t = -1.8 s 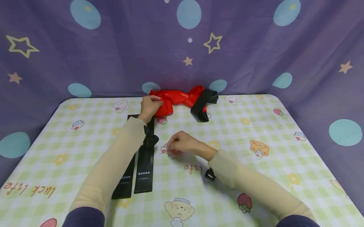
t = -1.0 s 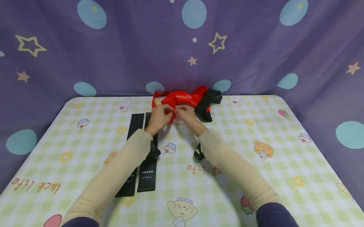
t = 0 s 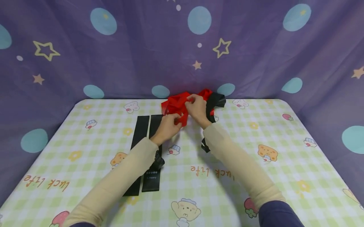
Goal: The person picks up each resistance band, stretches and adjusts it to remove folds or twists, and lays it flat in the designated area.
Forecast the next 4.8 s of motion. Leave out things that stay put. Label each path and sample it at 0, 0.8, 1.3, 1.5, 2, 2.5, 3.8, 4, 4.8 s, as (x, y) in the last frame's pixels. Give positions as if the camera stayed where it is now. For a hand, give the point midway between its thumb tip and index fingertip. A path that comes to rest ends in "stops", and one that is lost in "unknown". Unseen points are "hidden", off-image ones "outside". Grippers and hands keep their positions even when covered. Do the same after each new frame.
red resistance band: (179, 106) (194, 102) (194, 96) (192, 93) (193, 103) (192, 106) (198, 100) (199, 100) (201, 103)
left hand: (177, 121) (171, 115) (171, 118) (173, 118) (174, 101) (191, 90) (197, 105) (196, 108) (186, 120)
right hand: (183, 101) (202, 75) (208, 66) (204, 66) (198, 76) (190, 83) (199, 63) (202, 62) (215, 68)

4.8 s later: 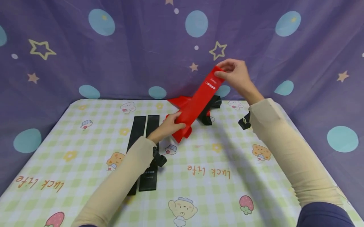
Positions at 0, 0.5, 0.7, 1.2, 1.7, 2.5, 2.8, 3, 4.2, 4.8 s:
red resistance band: (198, 103) (195, 107) (192, 107) (187, 109) (178, 119) (166, 141) (166, 144) (165, 146) (169, 151) (168, 152)
left hand: (183, 120) (167, 124) (160, 120) (147, 112) (139, 109) (142, 110) (147, 111) (151, 113) (162, 115) (161, 116)
right hand: (211, 69) (219, 81) (220, 86) (217, 99) (206, 121) (186, 161) (180, 169) (174, 173) (169, 181) (168, 186)

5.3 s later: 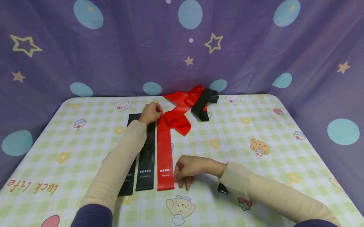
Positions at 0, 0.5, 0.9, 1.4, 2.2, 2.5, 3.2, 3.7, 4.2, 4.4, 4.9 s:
red resistance band: (176, 118) (176, 118) (176, 118) (177, 119) (178, 117) (180, 116) (184, 116) (187, 118) (187, 118) (189, 118) (191, 117)
left hand: (157, 112) (158, 111) (161, 112) (165, 114) (170, 109) (171, 109) (176, 110) (181, 115) (185, 114) (187, 115) (190, 119)
right hand: (173, 180) (181, 149) (185, 131) (185, 126) (181, 116) (181, 112) (184, 109) (185, 107) (186, 103) (187, 102) (190, 93)

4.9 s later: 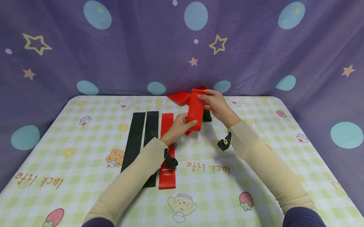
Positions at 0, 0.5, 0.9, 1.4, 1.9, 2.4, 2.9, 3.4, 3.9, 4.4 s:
red resistance band: (195, 115) (198, 112) (200, 113) (204, 111) (205, 111) (204, 110) (200, 109) (193, 110) stops
left hand: (194, 119) (195, 118) (196, 120) (195, 127) (192, 132) (184, 134) (170, 123) (155, 117) stops
right hand: (194, 93) (199, 86) (203, 81) (211, 75) (216, 75) (220, 75) (225, 82) (226, 91) (225, 95) (229, 102)

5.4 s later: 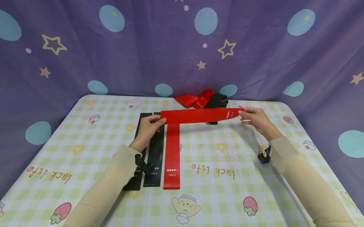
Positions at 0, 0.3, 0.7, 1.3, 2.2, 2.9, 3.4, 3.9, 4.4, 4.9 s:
red resistance band: (201, 115) (199, 117) (196, 122) (192, 133) (191, 143) (189, 150) stops
left hand: (161, 118) (160, 116) (158, 111) (160, 107) (174, 109) (179, 114) stops
right hand: (235, 112) (233, 118) (227, 128) (217, 145) (200, 172) (194, 182) (190, 181) (191, 183) (192, 187) (193, 186)

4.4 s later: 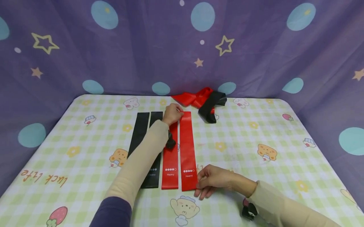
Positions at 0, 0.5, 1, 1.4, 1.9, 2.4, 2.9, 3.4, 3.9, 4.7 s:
left hand: (179, 112) (179, 111) (178, 111) (182, 112) (187, 116) (191, 119) (192, 120) (193, 118) (194, 115) (197, 119)
right hand: (191, 188) (192, 187) (198, 175) (203, 153) (210, 129) (208, 122) (207, 123) (207, 118) (203, 117) (204, 114)

